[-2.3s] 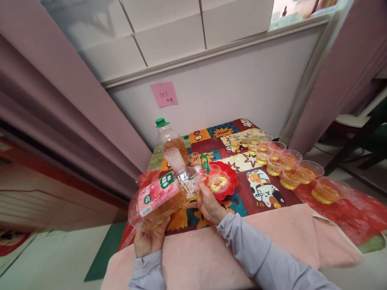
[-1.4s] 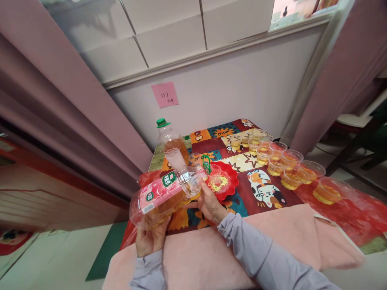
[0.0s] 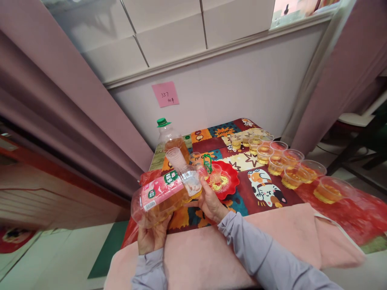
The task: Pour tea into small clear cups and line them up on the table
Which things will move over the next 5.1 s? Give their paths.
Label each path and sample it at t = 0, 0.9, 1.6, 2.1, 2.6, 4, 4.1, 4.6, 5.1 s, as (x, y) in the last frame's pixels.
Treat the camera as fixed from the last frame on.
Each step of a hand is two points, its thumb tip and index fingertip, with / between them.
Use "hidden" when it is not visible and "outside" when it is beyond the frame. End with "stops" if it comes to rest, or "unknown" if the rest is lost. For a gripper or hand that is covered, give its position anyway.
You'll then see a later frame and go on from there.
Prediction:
left hand: (144, 215)/(147, 201) (143, 213)/(148, 201) (144, 216)/(146, 200) (143, 215)/(145, 201) (142, 215)/(146, 200) (156, 216)/(135, 206) (172, 218)/(139, 206) (173, 215)/(148, 205) (172, 215)/(147, 206)
right hand: (200, 177)/(190, 176) (201, 177)/(190, 176) (200, 177)/(190, 176) (200, 176)/(190, 176) (200, 177)/(190, 177) (190, 187)/(194, 173) (190, 188)/(195, 173) (186, 194)/(191, 173) (208, 181)/(209, 174)

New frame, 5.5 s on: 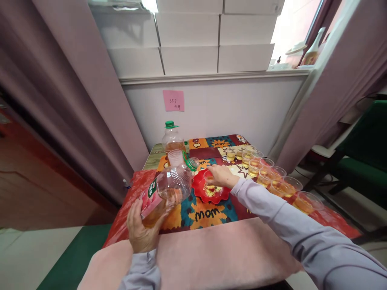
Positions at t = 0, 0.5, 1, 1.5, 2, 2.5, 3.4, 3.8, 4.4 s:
small clear plastic cup: (210, 180) (209, 179) (231, 153) (233, 153) (227, 153) (230, 154) stops
small clear plastic cup: hidden hidden hidden hidden hidden (194, 166) (211, 177) stops
right hand: (207, 183)/(207, 172) (207, 180)/(207, 169) (230, 158)/(231, 147) (232, 158)/(237, 150) (223, 156)/(227, 149) (194, 166)/(196, 166) (216, 200)/(216, 194) (212, 197)/(214, 200) (183, 195)/(191, 176)

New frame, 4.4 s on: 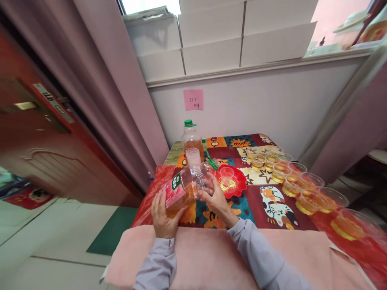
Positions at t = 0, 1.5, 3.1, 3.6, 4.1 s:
left hand: (183, 207)/(165, 193) (161, 192)/(156, 187) (166, 181)/(160, 178) (169, 179)/(162, 175) (172, 177)/(164, 173)
right hand: (197, 192)/(206, 174) (203, 188)/(206, 171) (209, 181)/(207, 175) stops

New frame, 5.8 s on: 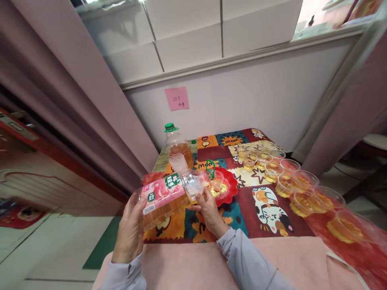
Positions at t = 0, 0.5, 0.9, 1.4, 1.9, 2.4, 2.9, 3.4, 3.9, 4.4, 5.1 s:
open tea bottle with pink label: (172, 195) (172, 194) (172, 195) (173, 195) (173, 195) (173, 195) (174, 197) (167, 201) (162, 202) stops
small clear plastic cup: (217, 181) (217, 181) (217, 181) (217, 181) (217, 181) (217, 181) (217, 181) (217, 181) (213, 184) (214, 179) (255, 170)
left hand: (149, 195)/(142, 188) (148, 196)/(141, 190) (148, 197)/(141, 190) (148, 196)/(142, 189) (148, 196)/(141, 189) (148, 196)/(141, 189) (147, 205)/(149, 195) (164, 228)/(141, 210) (163, 225)/(137, 212) stops
right hand: (195, 193)/(195, 186) (195, 192)/(195, 186) (196, 192)/(195, 187) (195, 193)/(195, 187) (196, 192)/(196, 188) (196, 192)/(196, 188) (192, 197)/(201, 177) (172, 215)/(189, 181) (208, 188)/(209, 171) (213, 181)/(212, 171) (252, 173)/(256, 161)

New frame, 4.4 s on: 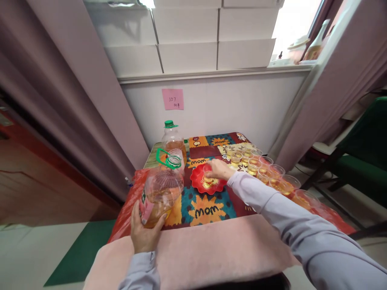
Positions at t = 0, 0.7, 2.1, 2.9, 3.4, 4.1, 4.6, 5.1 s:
open tea bottle with pink label: (160, 192) (160, 190) (159, 192) (163, 192) (163, 191) (163, 191) (168, 191) (172, 189)
small clear plastic cup: (208, 172) (241, 165) hidden (242, 166) stops
small clear plastic cup: hidden hidden (175, 154) (208, 176) stops
left hand: (164, 211)/(137, 200) (164, 211)/(137, 199) (162, 214)/(136, 204) (165, 213)/(138, 201) (166, 212)/(138, 200) (165, 213)/(138, 201) (168, 215)/(141, 202) (139, 207)/(151, 196)
right hand: (208, 173)/(206, 165) (239, 167)/(242, 157) (176, 157)/(178, 158) (214, 175)/(214, 169) (222, 179)/(222, 174) (207, 178)/(206, 177) (181, 195)/(187, 170) (188, 191)/(189, 171)

